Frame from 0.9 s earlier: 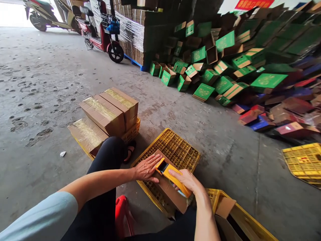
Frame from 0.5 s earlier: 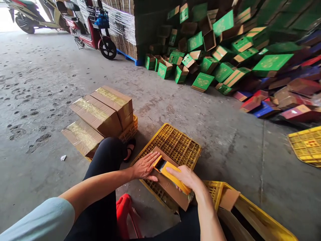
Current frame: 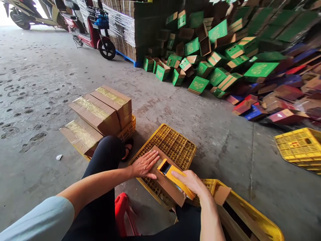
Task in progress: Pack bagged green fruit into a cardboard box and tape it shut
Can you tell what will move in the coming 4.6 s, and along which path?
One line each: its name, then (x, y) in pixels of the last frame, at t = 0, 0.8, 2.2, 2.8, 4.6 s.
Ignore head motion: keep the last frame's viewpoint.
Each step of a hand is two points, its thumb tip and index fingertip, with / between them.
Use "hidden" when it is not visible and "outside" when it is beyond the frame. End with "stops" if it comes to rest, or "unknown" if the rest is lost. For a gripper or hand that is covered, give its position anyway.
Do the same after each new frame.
brown cardboard box: (166, 176) (165, 176) (163, 167) (164, 167) (166, 161)
yellow tape dispenser: (176, 178) (181, 186) (181, 182) (182, 185) (187, 195)
left hand: (156, 181)/(160, 157) (157, 185)/(163, 161) (158, 177)/(170, 160) (162, 184)/(171, 164) (165, 186)/(177, 167)
right hand: (173, 171)/(178, 182) (178, 180)/(184, 190) (180, 174)/(183, 189) (179, 178)/(183, 192) (186, 187)/(189, 201)

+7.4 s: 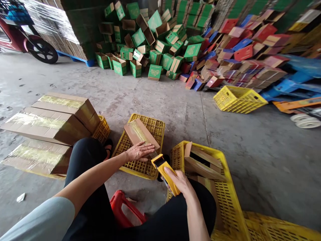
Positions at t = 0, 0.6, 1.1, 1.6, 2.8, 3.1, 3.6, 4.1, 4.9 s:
brown cardboard box: (142, 138) (142, 140) (143, 140) (141, 142) hidden (128, 169) (134, 172) (135, 167) (142, 165)
yellow tape dispenser: (166, 174) (162, 170) (162, 169) (162, 169) (163, 177) (151, 168) (157, 178) (163, 184) (167, 184)
left hand: (148, 161)/(155, 150) (146, 162)/(152, 146) (132, 123)/(132, 125) (131, 129)/(127, 130) unknown

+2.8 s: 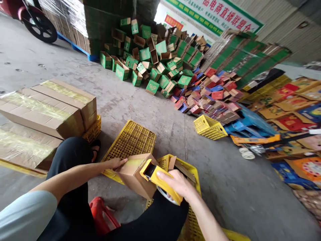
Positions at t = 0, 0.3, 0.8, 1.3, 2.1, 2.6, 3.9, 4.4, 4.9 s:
brown cardboard box: hidden (131, 171) (135, 175) (136, 171) (142, 170) (139, 168) stops
yellow tape dispenser: (161, 181) (152, 173) (156, 182) (160, 188) (162, 188) hidden (165, 195) (167, 198) (163, 195)
right hand: (157, 171)/(163, 184) (148, 164)/(153, 178) (153, 172)/(157, 184) (158, 179)/(163, 191) (160, 180)/(165, 191) unknown

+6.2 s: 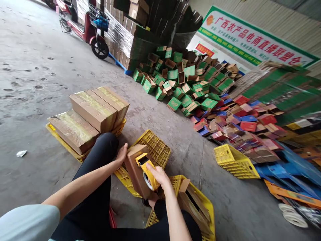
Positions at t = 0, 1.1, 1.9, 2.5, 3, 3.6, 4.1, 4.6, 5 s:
yellow tape dispenser: (148, 171) hidden (145, 164) (145, 166) (147, 171) (149, 174) (148, 175) (151, 178) (150, 178)
left hand: (129, 143)/(132, 146) (136, 146)/(135, 147) (135, 155)/(136, 144) (134, 168)/(139, 152) (133, 174)/(138, 153) (133, 175)/(139, 156) (133, 177)/(142, 160) (133, 179)/(142, 162) (133, 184)/(143, 164)

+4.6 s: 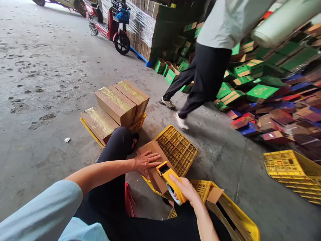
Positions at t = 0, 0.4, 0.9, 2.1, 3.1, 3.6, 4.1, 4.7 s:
brown cardboard box: (155, 166) (156, 167) (157, 165) (158, 166) (159, 167) (157, 167) (163, 174) (170, 183)
yellow tape dispenser: (172, 182) (171, 182) (174, 186) (180, 200) (184, 209) (180, 208) (179, 205) (207, 206)
left hand: (152, 179)/(162, 162) (152, 184)/(163, 165) (153, 181)/(164, 165) (156, 194)/(167, 175) (159, 197)/(171, 179) (153, 146)/(148, 145) unknown
right hand: (170, 174)/(173, 185) (170, 174)/(172, 184) (173, 177)/(175, 187) (180, 194)/(181, 203) (184, 201)/(184, 211) (181, 203)/(181, 197) (178, 210)/(170, 190) (205, 203)/(195, 191)

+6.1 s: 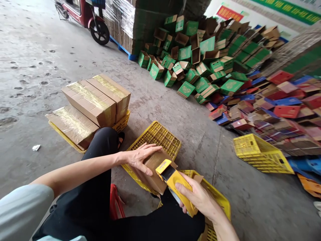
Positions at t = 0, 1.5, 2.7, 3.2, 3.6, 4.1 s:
brown cardboard box: (155, 169) (156, 166) (155, 162) (155, 164) (154, 165) (152, 172)
yellow tape dispenser: (177, 186) (176, 189) (180, 199) (182, 204) (172, 194) (172, 193)
left hand: (151, 177)/(162, 148) (150, 193)/(166, 165) (153, 193)/(171, 172) (154, 203)/(172, 174) (156, 148)/(154, 142) (144, 144)/(152, 157)
right hand: (176, 182)/(172, 172) (176, 185)/(170, 173) (180, 195)/(174, 180) (188, 206)/(177, 189) (174, 196)/(167, 181) (175, 198)/(169, 177)

